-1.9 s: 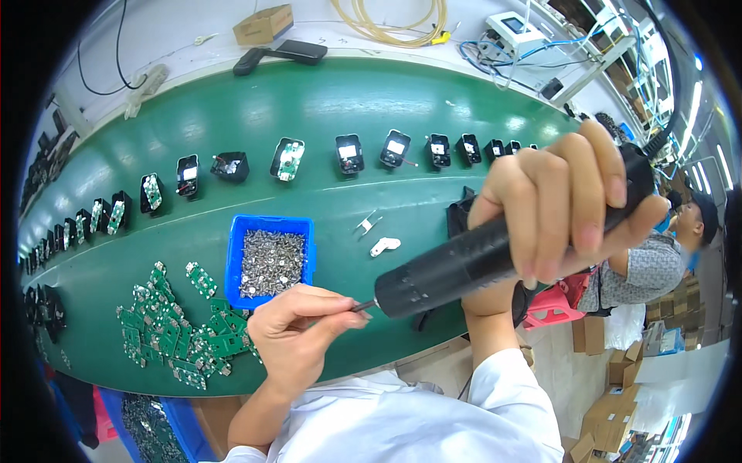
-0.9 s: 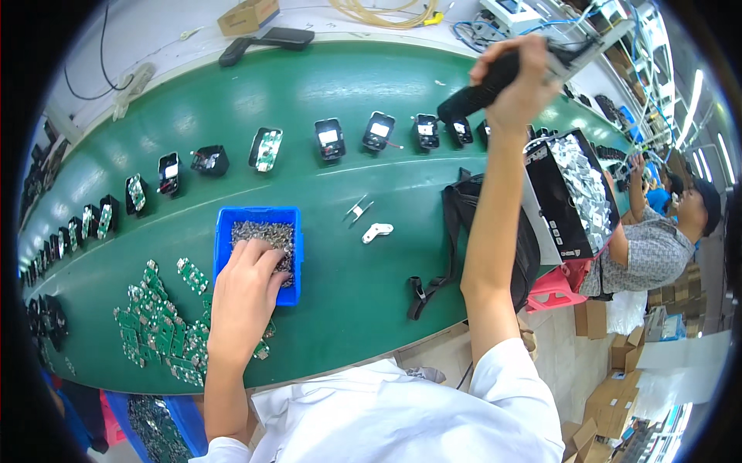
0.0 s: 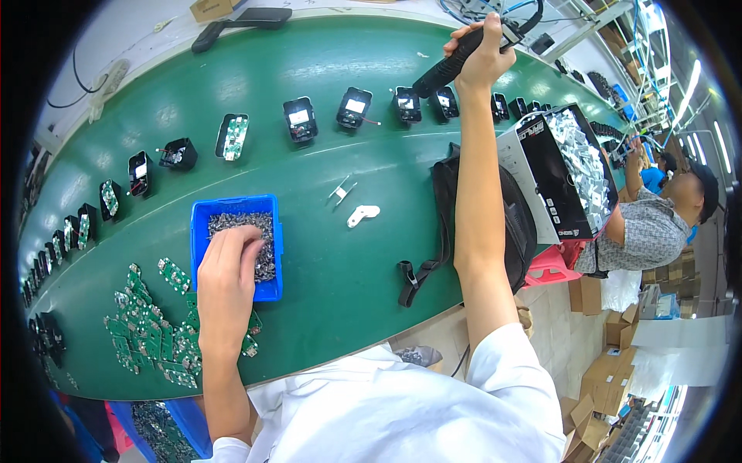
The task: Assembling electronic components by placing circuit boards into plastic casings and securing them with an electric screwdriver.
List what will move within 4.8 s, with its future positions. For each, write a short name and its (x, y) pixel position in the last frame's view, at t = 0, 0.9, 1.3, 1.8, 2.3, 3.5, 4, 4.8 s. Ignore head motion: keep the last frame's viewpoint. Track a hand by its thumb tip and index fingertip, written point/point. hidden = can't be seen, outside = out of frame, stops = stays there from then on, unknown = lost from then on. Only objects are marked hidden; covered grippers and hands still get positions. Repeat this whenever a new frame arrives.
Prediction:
black electric screwdriver: (458, 60) (492, 195) (492, 206) (502, 183) (512, 203) outside outside (392, 20)
left hand: (259, 249)/(258, 241) (357, 277)/(354, 250) (375, 319)/(379, 307) (361, 293)/(367, 279) (368, 307)/(368, 281) outside (265, 84)/(269, 71) (270, 142)/(269, 134)
right hand: (495, 16)/(471, 28) (656, 117)/(602, 79) (670, 145)/(615, 123) (669, 157)/(610, 132) (662, 176)/(605, 158) outside outside outside/(395, 6)

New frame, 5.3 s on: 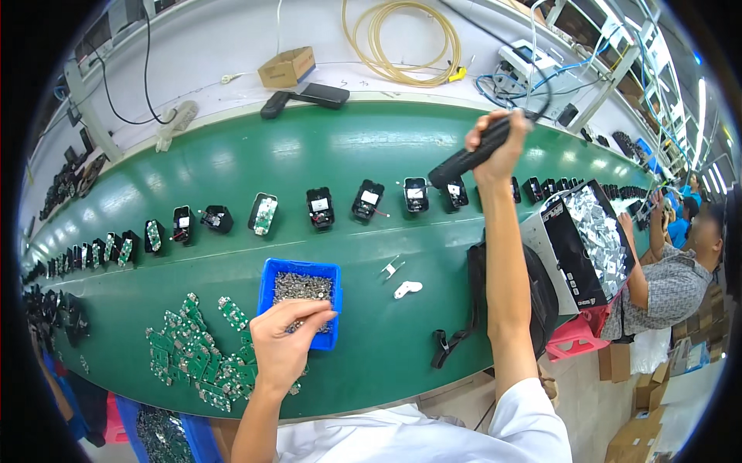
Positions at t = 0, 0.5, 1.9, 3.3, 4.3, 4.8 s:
black electric screwdriver: (478, 153) (527, 299) (511, 149) (546, 163) (544, 278) (552, 277)
small silver screw: hidden hidden hidden hidden (438, 323) (458, 325)
left hand: (326, 319)/(324, 306) (402, 364)/(399, 350) (329, 309)/(326, 305) (339, 309)/(336, 302) (439, 332)/(436, 318) (460, 339)/(453, 325)
right hand: (514, 109)/(493, 115) (663, 259)/(629, 250) (528, 116)/(516, 121) (601, 140)/(569, 134) (649, 255)/(622, 243) (646, 255)/(621, 244)

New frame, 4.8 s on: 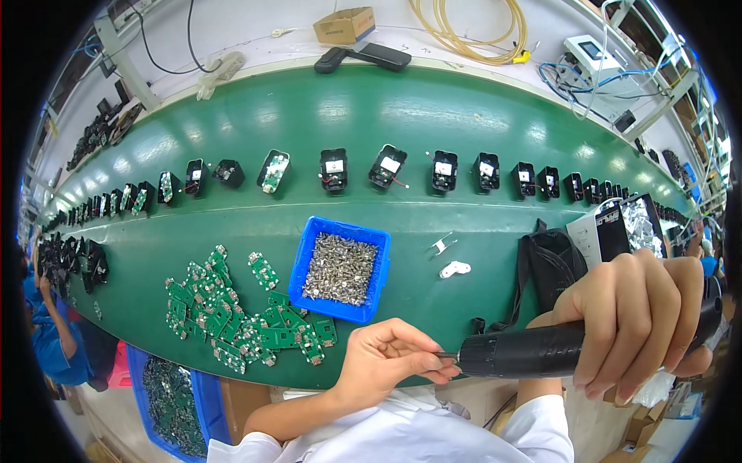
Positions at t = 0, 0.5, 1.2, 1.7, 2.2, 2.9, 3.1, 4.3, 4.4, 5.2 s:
black electric screwdriver: (568, 347) (580, 317) (627, 293) (645, 288) (639, 291) (657, 212) (609, 150) (574, 137) (555, 130) (567, 139)
green circuit board: (262, 270) (262, 270) (314, 185) (427, 141) (421, 149) (429, 161) stops
small silver screw: (437, 354) (443, 324) (502, 278) (544, 269) (538, 269) hidden hidden hidden hidden hidden
left hand: (432, 372)/(430, 353) (338, 304)/(335, 281) (288, 189)/(291, 170) (408, 142)/(402, 153) (401, 146)/(399, 158) (394, 194)/(378, 195) (357, 268)/(352, 264) (386, 268)/(391, 261) (379, 269)/(382, 259) (396, 276)/(397, 263)
right hand: (697, 368)/(677, 340) (704, 324)/(688, 304) (714, 331)/(723, 304) unknown

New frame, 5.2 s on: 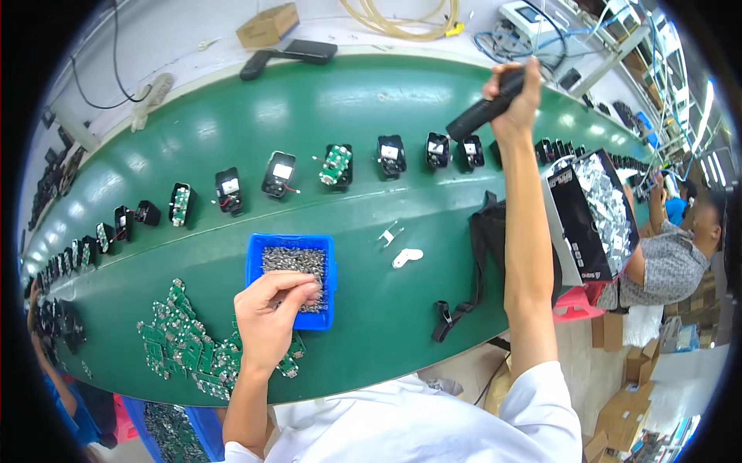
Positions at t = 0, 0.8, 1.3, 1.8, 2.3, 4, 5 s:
black electric screwdriver: (489, 106) (548, 334) (590, 187) (523, 108) (517, 113) (510, 115) (510, 119)
left hand: (313, 296)/(309, 284) (423, 370)/(423, 353) (362, 304)/(353, 275) (320, 287)/(318, 282) (320, 283)/(321, 276) unknown
right hand: (530, 59)/(511, 64) (685, 333)/(676, 290) (653, 162)/(628, 140) (542, 72)/(534, 74) (536, 74)/(528, 79) (530, 80)/(523, 85) (522, 86)/(519, 91)

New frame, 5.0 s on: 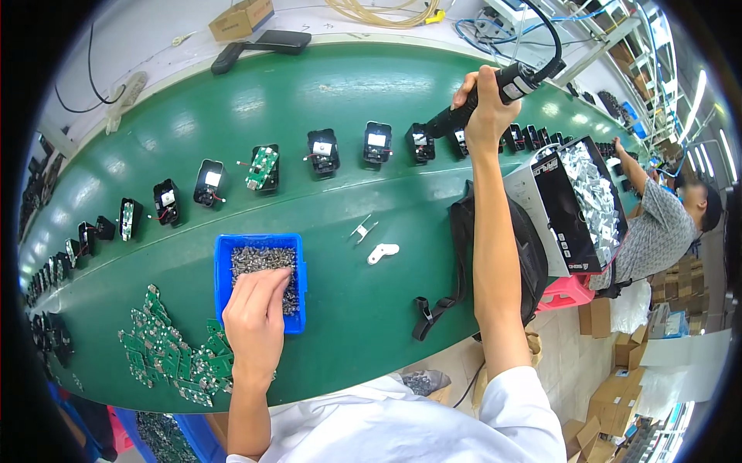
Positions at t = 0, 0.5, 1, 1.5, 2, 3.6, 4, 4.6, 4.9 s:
black electric screwdriver: (471, 106) (463, 97) (548, 309) (508, 290) (566, 253) (514, 101) (508, 107) (523, 107) (578, 116)
green circuit board: (153, 300) (153, 300) (153, 300) (153, 300) (160, 299) (214, 266) (221, 250) (240, 210) (370, 153)
left hand: (282, 287)/(286, 273) (281, 286)/(286, 273) (382, 340)/(388, 332) (388, 357)/(385, 325) (168, 296)/(163, 290) (222, 303)/(218, 296) unknown
right hand: (485, 67)/(482, 74) (490, 57)/(480, 59) (705, 305)/(691, 264) (702, 238)/(670, 235) (681, 283)/(690, 260) (544, 67)/(530, 72) (541, 73)/(524, 81) (565, 76)/(539, 78) (657, 124)/(612, 85)

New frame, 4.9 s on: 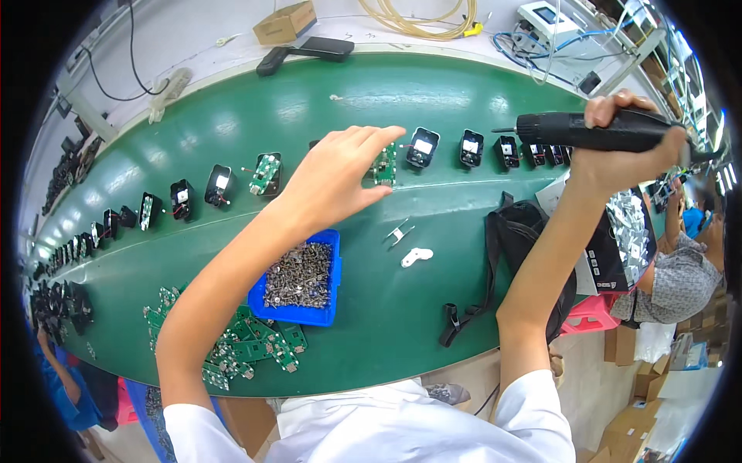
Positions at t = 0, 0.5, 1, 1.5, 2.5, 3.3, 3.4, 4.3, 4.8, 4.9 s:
black electric screwdriver: (594, 131) (620, 162) (615, 159) (613, 159) (585, 122) (537, 273) (539, 286) (487, 257) (504, 265) (504, 270)
green circuit board: (385, 164) (388, 164) (376, 151) (371, 149) (359, 157) stops
left hand: (376, 184)/(396, 131) (377, 179)/(405, 135) (367, 170)/(387, 127) (363, 168)/(376, 128) (341, 193)/(357, 155) (336, 298)/(332, 288) (362, 312)/(356, 301) (393, 320)/(390, 305) (406, 328)/(404, 314) (408, 331)/(406, 317)
right hand: (674, 139)/(628, 98) (704, 203)/(676, 143) (705, 192)/(676, 141) (699, 202)/(669, 138) (651, 116)/(601, 86) (702, 321)/(621, 352) (701, 279)/(650, 311) (635, 246)/(596, 226) (650, 251)/(607, 212) (654, 259)/(610, 216)

